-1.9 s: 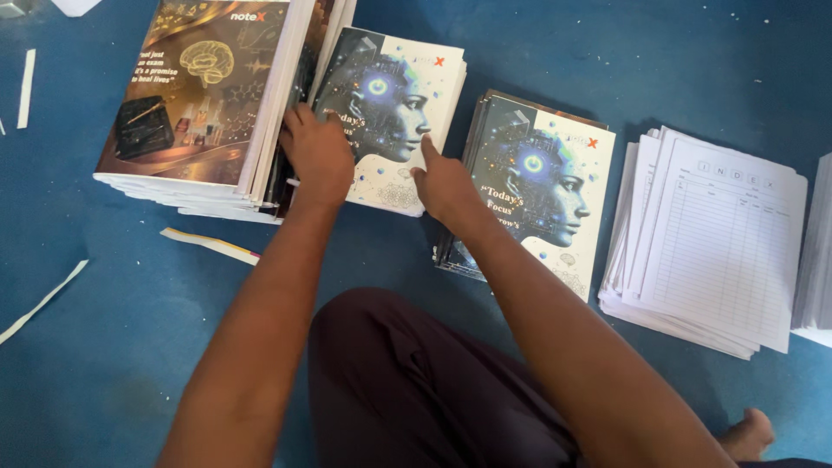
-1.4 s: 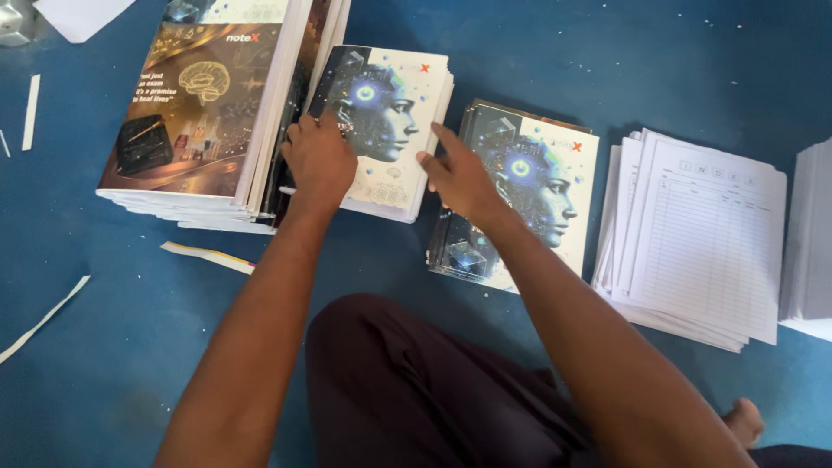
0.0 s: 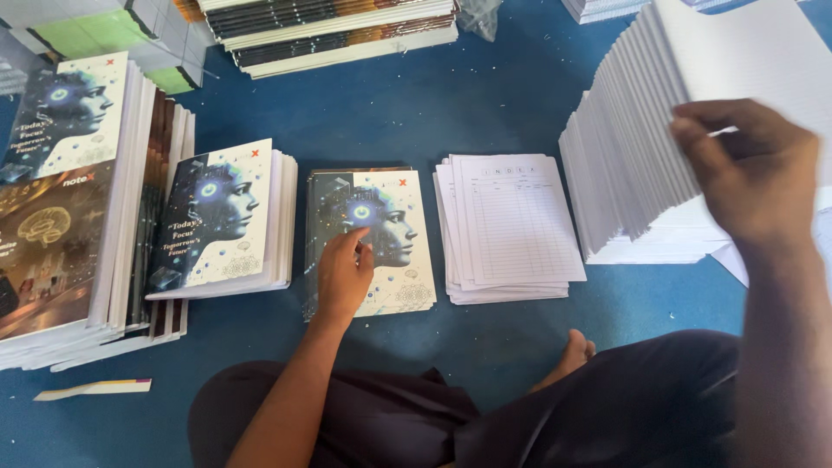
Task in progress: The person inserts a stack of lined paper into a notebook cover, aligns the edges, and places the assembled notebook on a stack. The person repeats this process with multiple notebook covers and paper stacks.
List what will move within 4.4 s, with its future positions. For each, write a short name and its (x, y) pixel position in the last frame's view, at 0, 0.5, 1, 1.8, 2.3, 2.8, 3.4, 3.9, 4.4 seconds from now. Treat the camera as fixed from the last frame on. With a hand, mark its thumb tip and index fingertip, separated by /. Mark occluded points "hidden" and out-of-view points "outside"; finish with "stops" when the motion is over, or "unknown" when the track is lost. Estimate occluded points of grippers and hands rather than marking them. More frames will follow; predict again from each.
folded bundle of lined paper: (754, 72) (753, 89) (752, 89) (756, 88) (758, 81) (689, 74) (534, 172) (494, 166) (465, 154)
left hand: (368, 247)/(366, 230) (369, 249)/(367, 233) (367, 251)/(366, 235) (368, 254)/(366, 238) (374, 252)/(372, 234) (430, 205)/(432, 175) (533, 179)/(531, 173) (458, 170)/(443, 168) (414, 150)/(417, 144)
right hand: (688, 127)/(688, 120) (785, 134)/(799, 123) (788, 133)/outside (726, 120)/(747, 115) (694, 126)/(715, 121) (658, 132)/(677, 157) (553, 188)/(560, 186) (548, 166)/(637, 88) (507, 203)/(511, 188)

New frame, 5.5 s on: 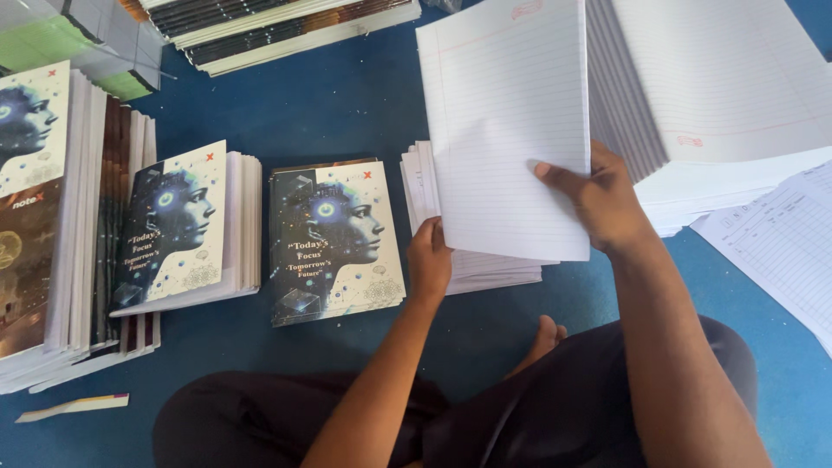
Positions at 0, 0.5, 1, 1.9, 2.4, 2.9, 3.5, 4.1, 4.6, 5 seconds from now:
folded bundle of lined paper: (511, 133) (527, 115) (532, 113) (534, 114) (537, 114) (516, 151) (505, 170) (450, 104) (438, 95) (423, 95)
folded white index sheet: (487, 259) (505, 255) (499, 248) (492, 249) (456, 244) (412, 205) (440, 196) (440, 210) (437, 205) (424, 196)
left hand: (447, 225)/(449, 224) (488, 289)/(485, 257) (490, 280)/(493, 273) (485, 251)/(460, 264) (429, 232)/(426, 227) (360, 231)/(370, 222) (395, 227)/(392, 200) (389, 215)/(386, 192) (393, 209)/(379, 183) (381, 199)/(366, 174)
right hand: (540, 166)/(541, 151) (553, 153)/(559, 131) (555, 151)/(563, 128) (559, 150)/(567, 127) (561, 151)/(568, 133) (537, 176)/(546, 164) (495, 192)/(503, 184) (482, 196)/(483, 186) (478, 196)/(477, 188) (471, 200)/(466, 190)

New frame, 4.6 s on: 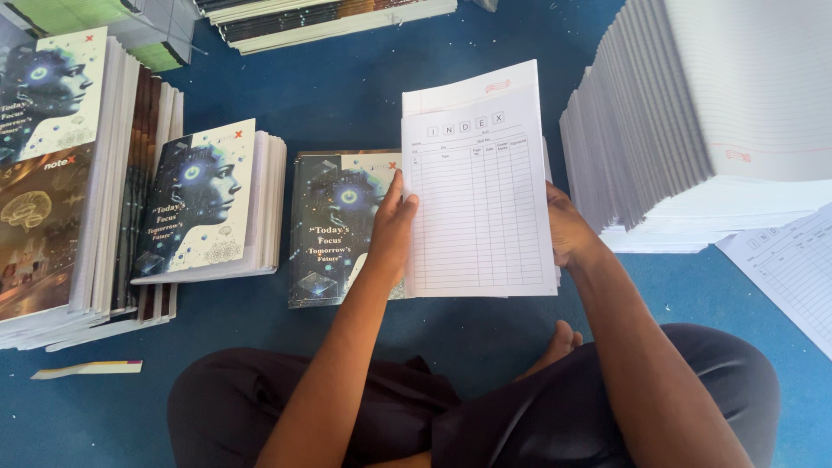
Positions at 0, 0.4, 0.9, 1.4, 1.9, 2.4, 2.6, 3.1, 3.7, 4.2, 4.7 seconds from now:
folded white index sheet: (477, 195) (469, 185) (464, 182) (462, 181) (460, 181) (456, 182) (452, 184) (458, 175) (455, 187) (477, 189) (503, 186)
left hand: (416, 199)/(403, 172) (406, 187)/(391, 162) (406, 184)/(385, 151) (401, 179)/(382, 148) (387, 173)/(387, 153) (395, 177)/(409, 175) (396, 179)/(410, 177) (399, 167)/(415, 165) (403, 177)/(417, 175) (391, 194)/(404, 206) (386, 306)/(388, 261)
right hand: (505, 193)/(503, 185) (498, 196)/(491, 186) (495, 196)/(491, 187) (492, 200)/(487, 189) (492, 200)/(486, 190) (490, 201)/(485, 190) (486, 199)/(479, 194) (519, 176)/(496, 180) (517, 179)/(493, 176) (503, 205)/(507, 186) (528, 197)/(535, 180)

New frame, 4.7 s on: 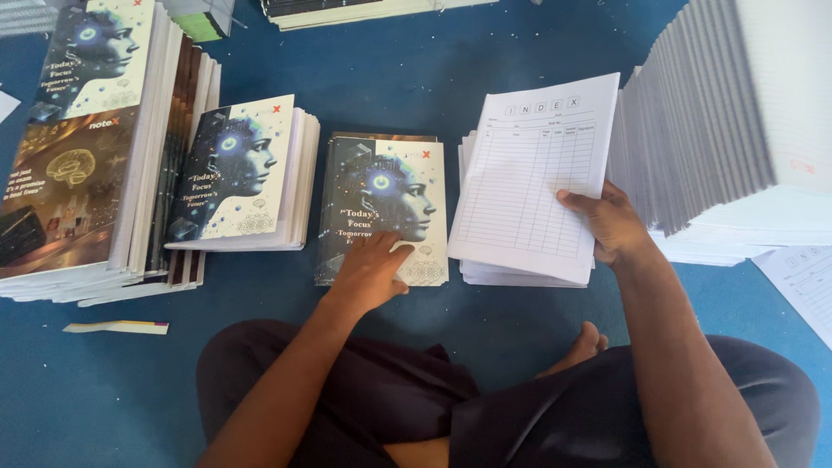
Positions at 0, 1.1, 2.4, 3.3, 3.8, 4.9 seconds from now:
folded white index sheet: (533, 182) (538, 183) (487, 201) (492, 201) (519, 179) hidden
robot-face notebook cover: (385, 209) (379, 209) (384, 187) (394, 186) (421, 192) (451, 206)
left hand: (405, 295)/(410, 250) (391, 249)/(388, 247) (407, 232)/(403, 222) (350, 213)/(328, 188) (362, 219)/(353, 184) (384, 214)/(376, 182)
right hand: (559, 194)/(565, 178) (565, 193)/(572, 179) (509, 213)/(515, 202) (487, 220)/(492, 203) (494, 217)/(491, 198) (491, 229)/(491, 212)

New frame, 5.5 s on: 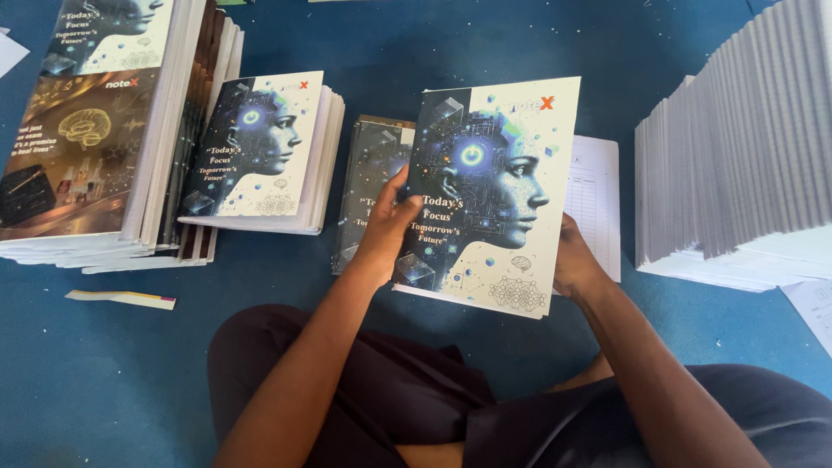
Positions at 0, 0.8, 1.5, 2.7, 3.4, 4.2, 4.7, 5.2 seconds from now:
robot-face notebook cover: (485, 195) (482, 199) (462, 194) (270, 123) (267, 144) (263, 142) (250, 135) (250, 135)
left hand: (421, 200)/(413, 168) (425, 202)/(429, 196) (410, 195)/(414, 190) (386, 192)/(396, 195) (404, 202)/(409, 199) (397, 195)/(407, 199) (405, 198)/(413, 206) (467, 241)/(468, 235)
right hand: (519, 232)/(519, 213) (522, 232)/(522, 209) (518, 222)/(512, 211) (322, 143)/(320, 131) (310, 159)/(313, 152) (306, 158)/(334, 152) (372, 145)/(387, 111) (538, 224)/(549, 201)

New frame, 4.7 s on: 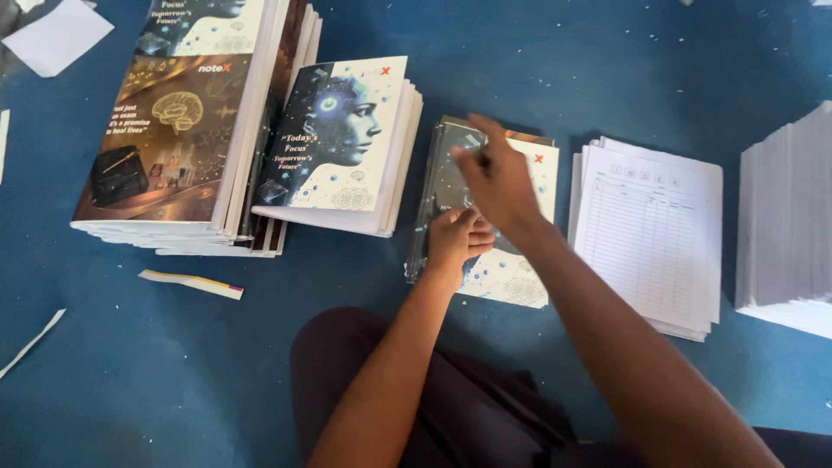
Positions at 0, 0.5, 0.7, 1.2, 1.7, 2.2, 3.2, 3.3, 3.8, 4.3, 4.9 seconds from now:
folded white index sheet: (649, 234) (649, 234) (649, 234) (649, 234) (616, 215) (595, 209) (601, 211) (602, 211) (605, 209) (637, 217) (605, 204)
left hand: (476, 208)/(482, 216) (546, 261)/(546, 253) (574, 294)/(578, 267) (584, 321)/(589, 277) (588, 310)/(588, 272) (579, 303)/(577, 266) (568, 315)/(578, 273) (568, 315)/(579, 273) (565, 315)/(581, 272) (566, 274)/(565, 248) (582, 276)/(560, 218)
right hand: (458, 155)/(474, 119) (627, 248)/(639, 224) (641, 276)/(677, 266) (615, 287)/(692, 294) (613, 284)/(653, 264) (607, 271)/(665, 256) (635, 274)/(683, 249) (636, 274)/(682, 244) (652, 248)/(656, 248) (653, 248)/(656, 259) (596, 270)/(609, 264)

